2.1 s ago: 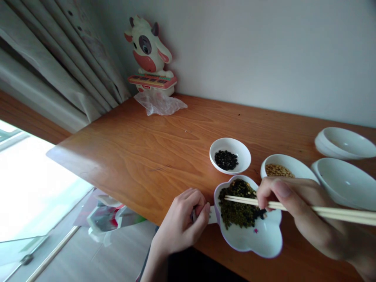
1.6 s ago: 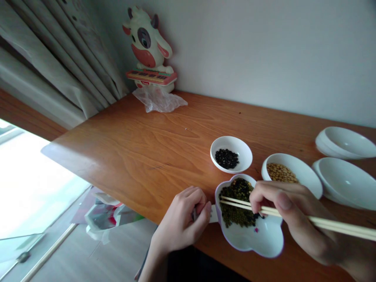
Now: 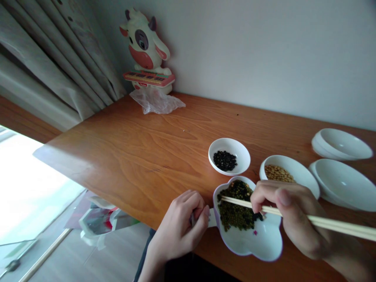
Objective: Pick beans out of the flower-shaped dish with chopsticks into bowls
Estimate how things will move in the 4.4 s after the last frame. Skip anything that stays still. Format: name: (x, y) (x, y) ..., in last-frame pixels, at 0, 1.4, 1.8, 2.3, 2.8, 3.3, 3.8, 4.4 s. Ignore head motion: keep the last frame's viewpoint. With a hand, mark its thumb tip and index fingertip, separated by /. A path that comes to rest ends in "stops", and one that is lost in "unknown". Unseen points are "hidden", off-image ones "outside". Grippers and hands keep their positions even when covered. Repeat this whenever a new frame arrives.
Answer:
pair of wooden chopsticks: (283, 214) (304, 198) (315, 264) (308, 260) (303, 254) (313, 256) (319, 266) outside
left hand: (207, 211)/(196, 220) (207, 212)/(196, 221) (207, 207)/(201, 209) (208, 202)/(203, 202) (209, 206)/(202, 206) (213, 207)/(205, 206) (211, 206)/(205, 207) (222, 197)/(208, 203)
right hand: (274, 195)/(262, 219) (287, 181)/(283, 195) (351, 266)/(308, 264) (306, 256)/(295, 238) (295, 247)/(290, 231) (314, 252)/(303, 230) (339, 270)/(318, 240) outside

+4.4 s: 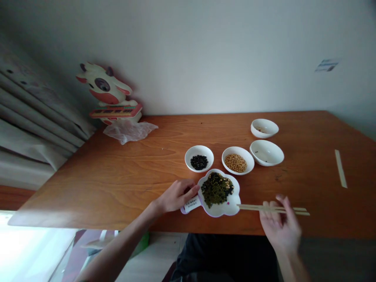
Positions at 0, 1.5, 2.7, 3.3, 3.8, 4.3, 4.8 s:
pair of wooden chopsticks: (272, 209) (255, 205) (253, 201) stops
right hand: (286, 200)/(276, 204) (269, 198)/(247, 203) (280, 200)/(244, 197) (276, 198)/(241, 198) stops

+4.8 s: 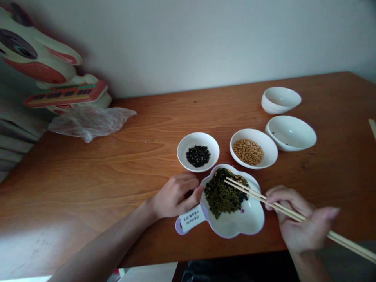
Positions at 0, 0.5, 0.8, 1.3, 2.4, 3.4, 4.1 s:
pair of wooden chopsticks: (288, 212) (289, 211) (289, 211) (288, 212) hidden (257, 162) (259, 160)

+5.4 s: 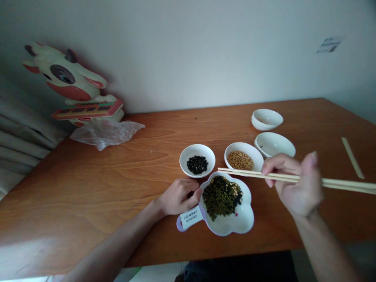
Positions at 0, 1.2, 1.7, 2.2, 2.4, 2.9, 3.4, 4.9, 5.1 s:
pair of wooden chopsticks: hidden hidden (257, 188) (256, 188) (259, 188) (276, 198) (281, 201) (282, 214) (284, 210)

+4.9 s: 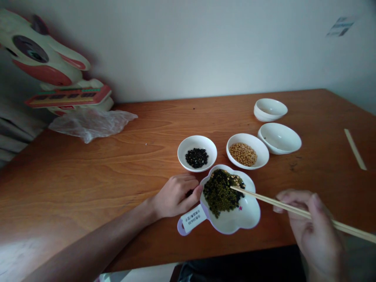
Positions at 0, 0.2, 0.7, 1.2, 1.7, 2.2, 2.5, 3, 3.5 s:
pair of wooden chopsticks: (291, 209) (294, 205) (276, 238) (265, 242) (263, 240) (263, 239) (260, 238) stops
right hand: (316, 200)/(288, 203) (318, 203)/(289, 198) (306, 244)/(278, 244) (271, 228)/(258, 250) (299, 251)/(250, 240) (301, 251)/(251, 239) (288, 244)/(247, 238) (284, 229)/(250, 237) (312, 249)/(251, 239)

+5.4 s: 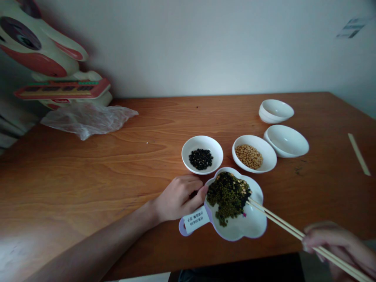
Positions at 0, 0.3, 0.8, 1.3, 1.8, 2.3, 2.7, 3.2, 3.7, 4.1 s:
pair of wooden chopsticks: hidden (301, 247) (298, 247) (297, 245) (298, 246) (290, 213) (281, 222) (271, 230) stops

